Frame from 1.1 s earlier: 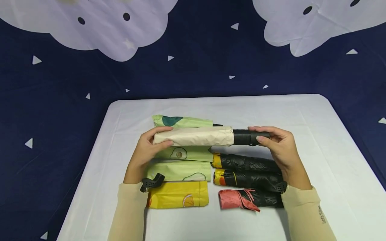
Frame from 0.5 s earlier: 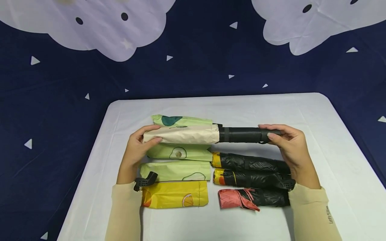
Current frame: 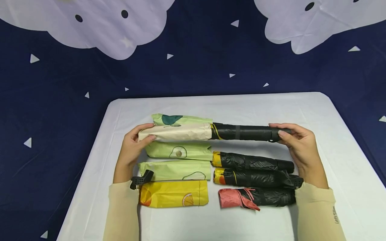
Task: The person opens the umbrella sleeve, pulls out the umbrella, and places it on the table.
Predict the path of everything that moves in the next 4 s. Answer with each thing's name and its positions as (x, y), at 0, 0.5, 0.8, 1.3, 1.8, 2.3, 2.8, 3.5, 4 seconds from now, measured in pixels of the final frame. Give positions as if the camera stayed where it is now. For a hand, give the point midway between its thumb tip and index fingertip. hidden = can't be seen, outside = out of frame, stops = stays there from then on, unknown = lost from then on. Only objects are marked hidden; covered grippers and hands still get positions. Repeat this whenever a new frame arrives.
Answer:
cream umbrella sleeve: (175, 133) (172, 134) (174, 135) (175, 135) (173, 132) (183, 133) stops
black folded umbrella with yellow tip: (242, 133) (248, 138) (252, 138) (255, 144) (252, 149) (252, 149) (245, 147) stops
left hand: (154, 131) (153, 130) (156, 132) (152, 127) (149, 126) (154, 128) (151, 127) (147, 113) (160, 114)
right hand: (279, 129) (280, 132) (286, 133) (285, 140) (279, 148) (280, 148) (283, 141) (241, 124) (215, 127)

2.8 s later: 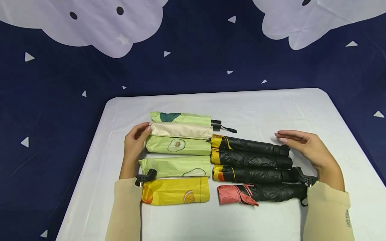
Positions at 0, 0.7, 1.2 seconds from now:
left hand: (149, 125) (145, 112) (158, 113)
right hand: (281, 137) (239, 121) (213, 124)

